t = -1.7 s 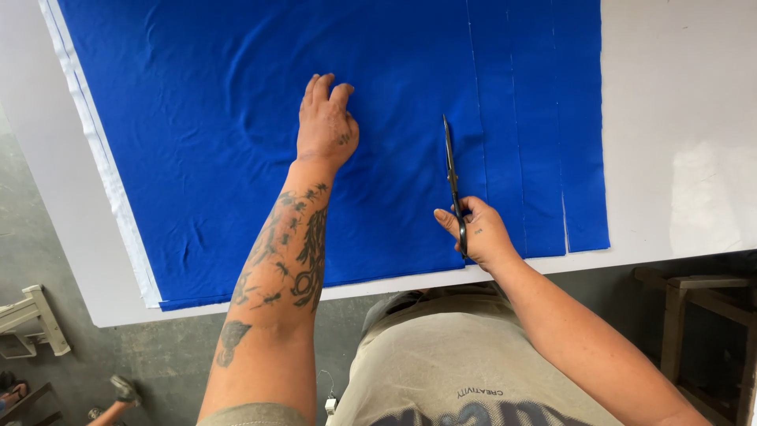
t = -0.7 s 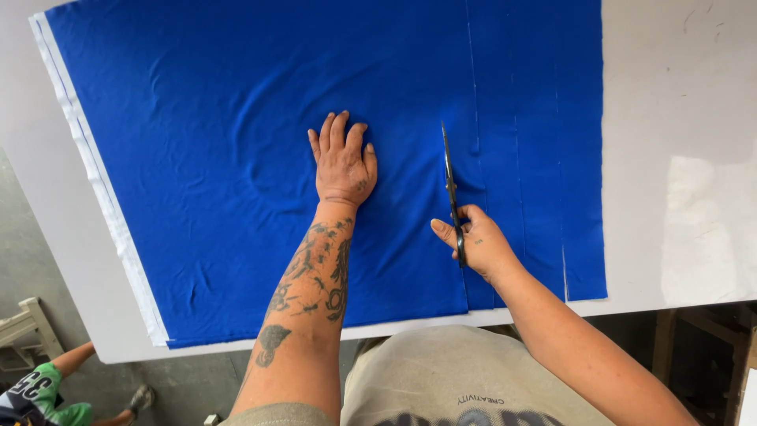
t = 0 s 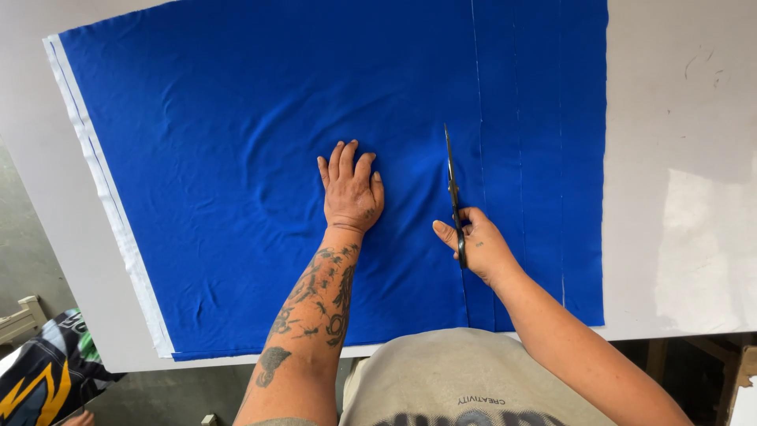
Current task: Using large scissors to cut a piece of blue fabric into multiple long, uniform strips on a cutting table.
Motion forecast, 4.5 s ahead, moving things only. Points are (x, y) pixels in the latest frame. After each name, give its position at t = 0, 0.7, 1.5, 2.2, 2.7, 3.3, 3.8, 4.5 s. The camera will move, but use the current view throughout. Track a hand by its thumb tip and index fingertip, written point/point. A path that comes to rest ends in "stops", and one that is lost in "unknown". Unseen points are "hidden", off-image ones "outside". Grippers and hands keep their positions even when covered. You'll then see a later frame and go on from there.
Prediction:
large black-handled scissors: (454, 192) (450, 166) (447, 139) (445, 110) (443, 86) (439, 56) (433, 32) (430, 13)
right hand: (433, 222)/(453, 222) (428, 194)/(449, 198) (426, 167)/(445, 174) (421, 132)/(441, 145) (420, 107)/(438, 123) (416, 78)/(435, 96) (408, 48)/(431, 71) (403, 35)/(427, 57)

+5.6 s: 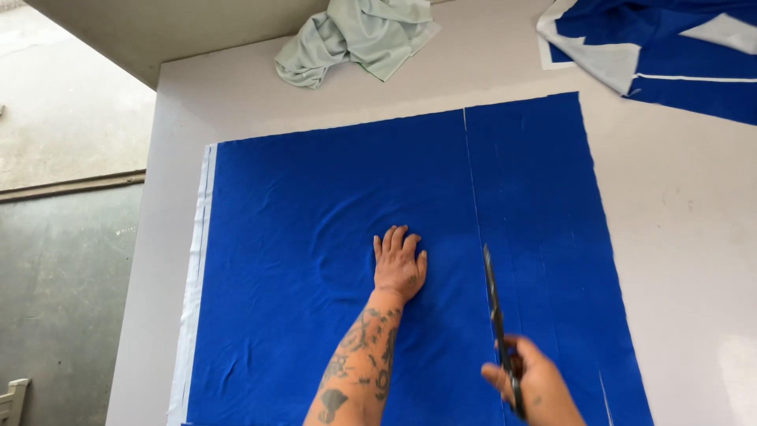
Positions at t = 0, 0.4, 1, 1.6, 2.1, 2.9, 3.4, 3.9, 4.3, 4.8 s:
large black-handled scissors: (498, 329) outside outside outside outside outside outside outside outside outside
left hand: (425, 252)/(419, 237) (438, 332)/(434, 312) outside/(435, 418) outside/(452, 420) outside/(458, 416) outside/(461, 421) outside/(464, 423) outside/(462, 422) outside/(461, 425) outside
right hand: (477, 359)/(493, 345) outside outside outside outside outside outside outside outside outside

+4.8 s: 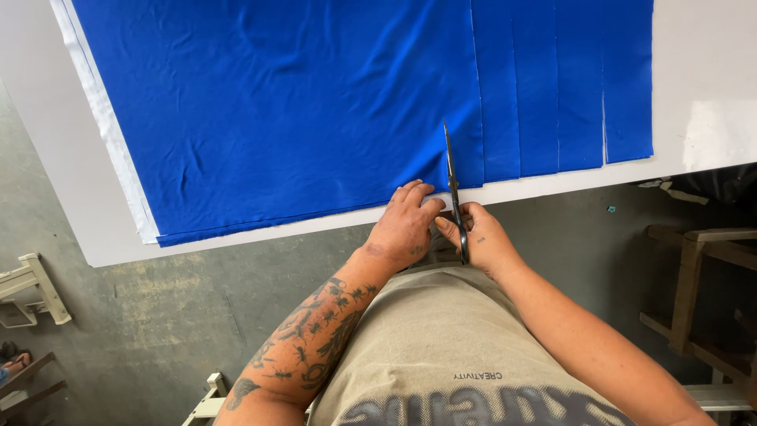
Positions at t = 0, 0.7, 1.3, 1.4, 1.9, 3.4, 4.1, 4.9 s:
large black-handled scissors: (453, 188) (450, 165) (446, 138) (447, 141) (443, 114) (438, 64) (434, 33) outside
left hand: (424, 224)/(440, 207) (423, 225)/(436, 216) (425, 224)/(436, 221) (423, 225)/(435, 222) (418, 222)/(436, 219) (340, 2)/outside (340, 8)/outside (339, 10)/outside
right hand: (433, 219)/(451, 217) (431, 196)/(444, 194) (424, 167)/(442, 173) (426, 169)/(443, 174) (422, 138)/(440, 151) (416, 92)/(436, 104) (410, 63)/(432, 76) (398, 2)/(425, 24)

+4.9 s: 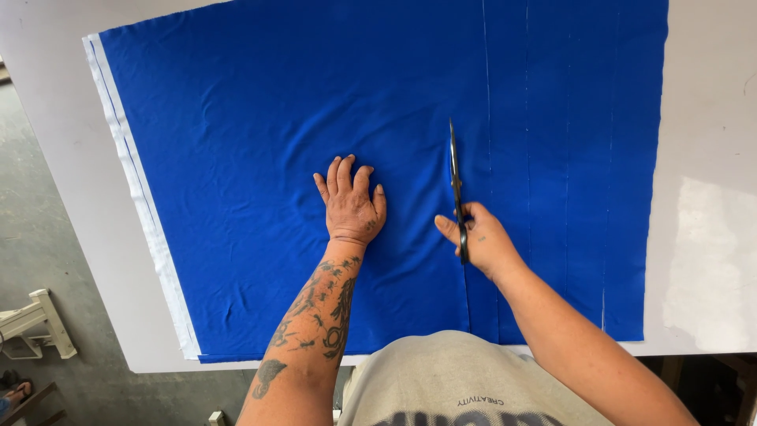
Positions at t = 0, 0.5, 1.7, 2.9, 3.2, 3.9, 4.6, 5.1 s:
large black-handled scissors: (457, 188) (455, 174) (449, 120) (442, 68) (440, 44) (435, 24) (490, 65) (477, 220)
left hand: (377, 187)/(370, 170) (377, 188)/(370, 170) (376, 188)/(369, 171) (374, 189)/(367, 173) (374, 190)/(367, 174) (372, 189)/(365, 173) (379, 188)/(368, 170) (394, 203)/(378, 170)
right hand: (433, 216)/(453, 217) (432, 201)/(450, 205) (426, 143)/(443, 156) (418, 89)/(435, 107) (415, 61)/(435, 86) (407, 35)/(432, 63) (456, 119)/(470, 114) unknown

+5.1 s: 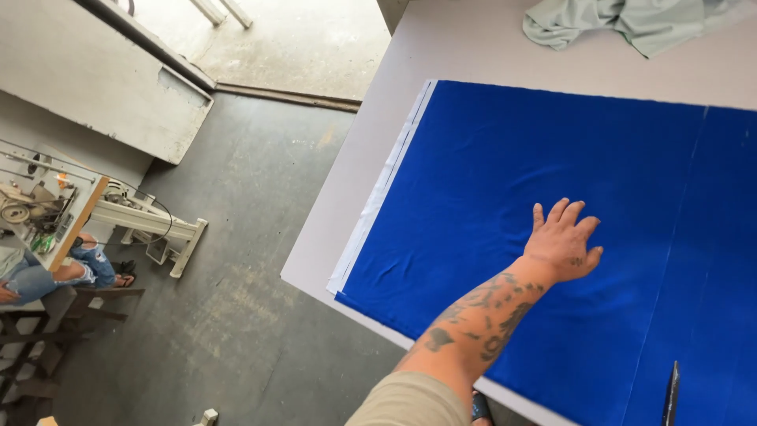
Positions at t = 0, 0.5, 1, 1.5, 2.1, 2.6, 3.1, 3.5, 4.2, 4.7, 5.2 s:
large black-handled scissors: (690, 298) (628, 415) outside outside outside outside outside outside (573, 416) (581, 394) (585, 368)
left hand: (600, 252)/(593, 224) (543, 415)/(540, 400) (526, 423)/(537, 397) outside/(556, 404) outside/(560, 407) outside/(559, 408) outside/(561, 413) outside/(552, 421) outside stops

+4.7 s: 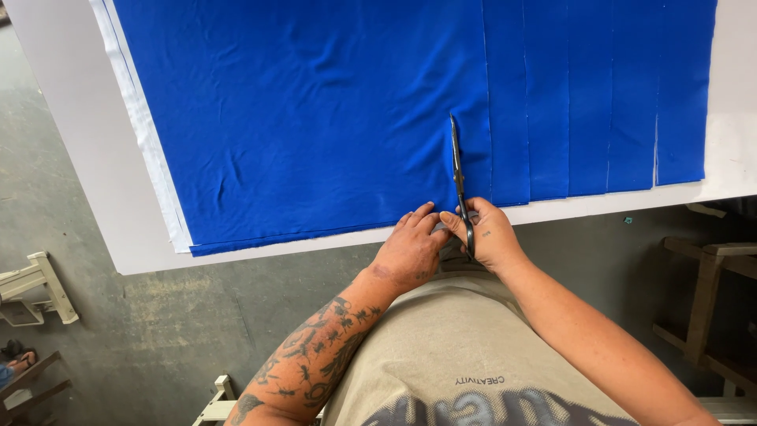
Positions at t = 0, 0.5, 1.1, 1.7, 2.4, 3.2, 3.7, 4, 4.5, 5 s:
large black-handled scissors: (459, 183) (453, 157) (453, 131) (451, 108) (448, 80) (444, 50) (438, 13) outside outside outside
left hand: (435, 249)/(447, 234) (434, 247)/(445, 235) (347, 77)/(342, 46) (353, 44)/(341, 24) (354, 48)/(343, 26) (352, 52)/(343, 29) stops
right hand: (438, 213)/(453, 214) (431, 186)/(450, 190) (429, 161)/(449, 168) (425, 137)/(449, 144) (424, 107)/(446, 117) (419, 79)/(439, 91) (413, 40)/(436, 58) (407, 21)/(434, 43) outside/(431, 24) outside

